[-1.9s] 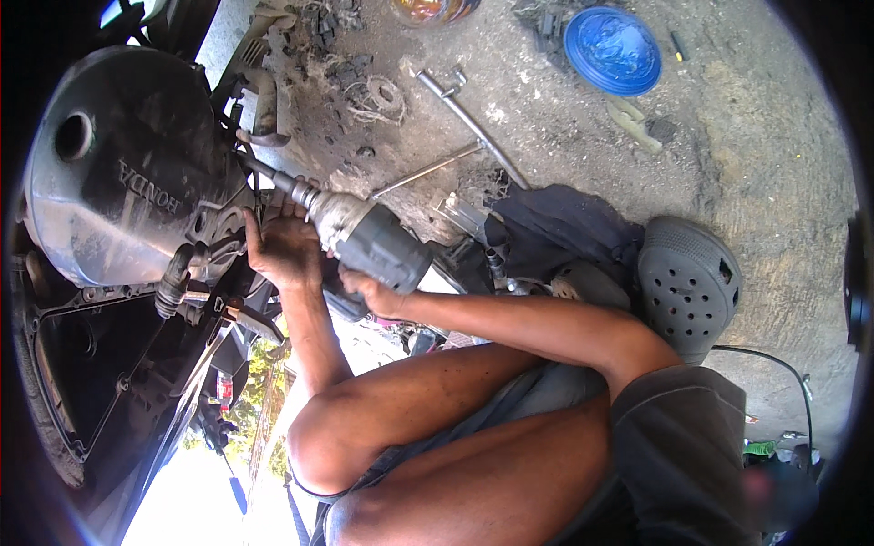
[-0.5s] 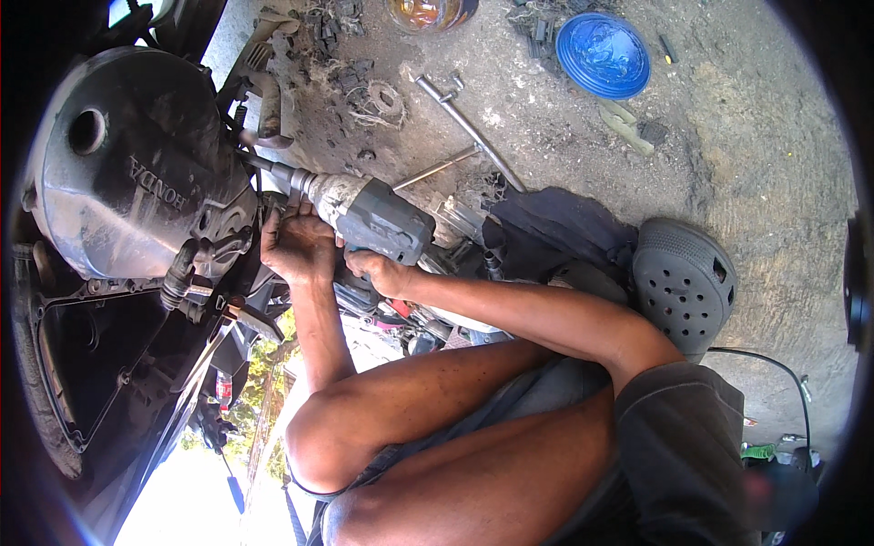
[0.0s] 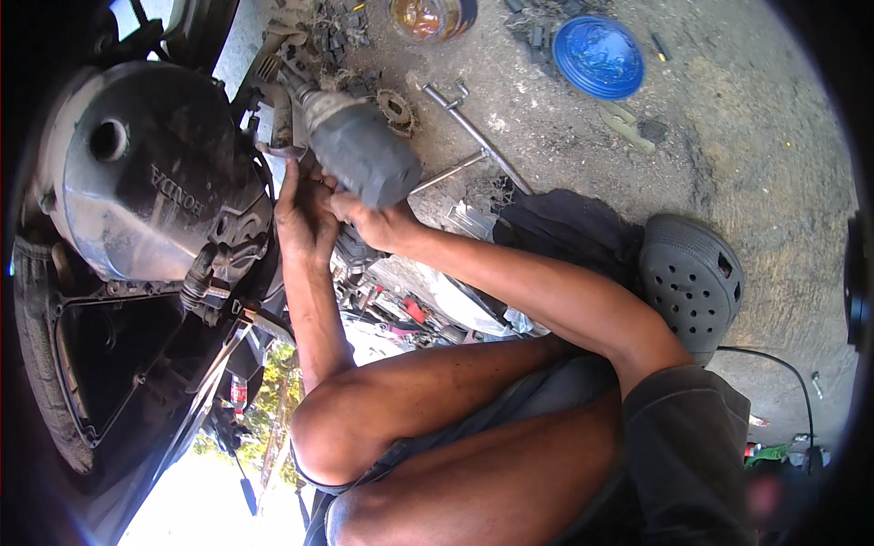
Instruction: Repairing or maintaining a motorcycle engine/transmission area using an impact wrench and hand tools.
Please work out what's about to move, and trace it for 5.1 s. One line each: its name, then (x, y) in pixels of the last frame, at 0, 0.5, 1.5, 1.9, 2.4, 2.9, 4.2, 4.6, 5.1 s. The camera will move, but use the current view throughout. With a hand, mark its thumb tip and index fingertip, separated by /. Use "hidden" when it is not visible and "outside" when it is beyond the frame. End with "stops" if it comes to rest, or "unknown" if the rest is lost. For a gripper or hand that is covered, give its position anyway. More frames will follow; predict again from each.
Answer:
grey cordless impact wrench with socket: (358, 153) (389, 221) (383, 224) (394, 234) (383, 226) (387, 223) (371, 243) (392, 219) (385, 227)
left hand: (282, 163)/(319, 143) (312, 152)/(330, 146) (302, 176)/(317, 172) (303, 178)/(321, 173) (289, 175)/(313, 170) (296, 174)/(317, 171) (286, 189)/(300, 184) (299, 189)/(320, 170) (314, 174)/(333, 170)
right hand: (338, 197)/(331, 182) (379, 256)/(373, 231) (349, 261)/(353, 240) (359, 269)/(359, 251) (351, 264)/(350, 251) (357, 263)/(358, 240) (349, 252)/(342, 229) (360, 240)/(352, 207) (365, 242)/(357, 211)

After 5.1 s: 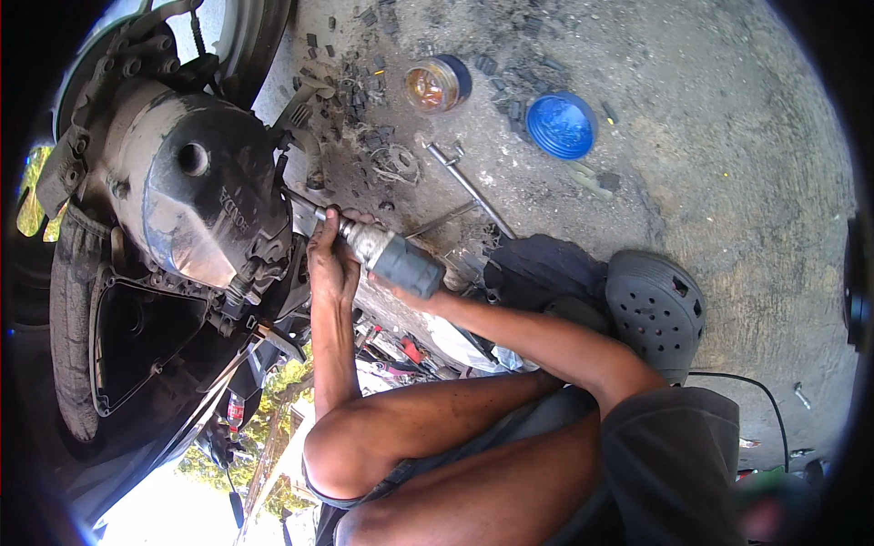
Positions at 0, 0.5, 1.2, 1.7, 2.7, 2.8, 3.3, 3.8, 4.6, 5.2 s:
grey cordless impact wrench with socket: (393, 261) (493, 274) (444, 202) (445, 204) (431, 232) (432, 234) (428, 225) (419, 226) (452, 206) (434, 258)
left hand: (336, 210)/(352, 208) (386, 226)/(412, 211) (336, 158)/(369, 141) (363, 203)/(378, 184) (318, 217)/(329, 225) (318, 217)/(330, 225) (317, 222)/(335, 224) (319, 226)/(337, 218) (357, 165)/(391, 174) (346, 216)/(381, 191)
right hand: (375, 273)/(370, 245) (450, 295)/(435, 264) (400, 239)/(399, 226) (397, 237)/(394, 224) (371, 269)/(372, 270) (371, 269)/(371, 271) (373, 260)/(368, 262) (368, 255)/(372, 243) (405, 233)/(403, 208) (413, 285)/(418, 263)

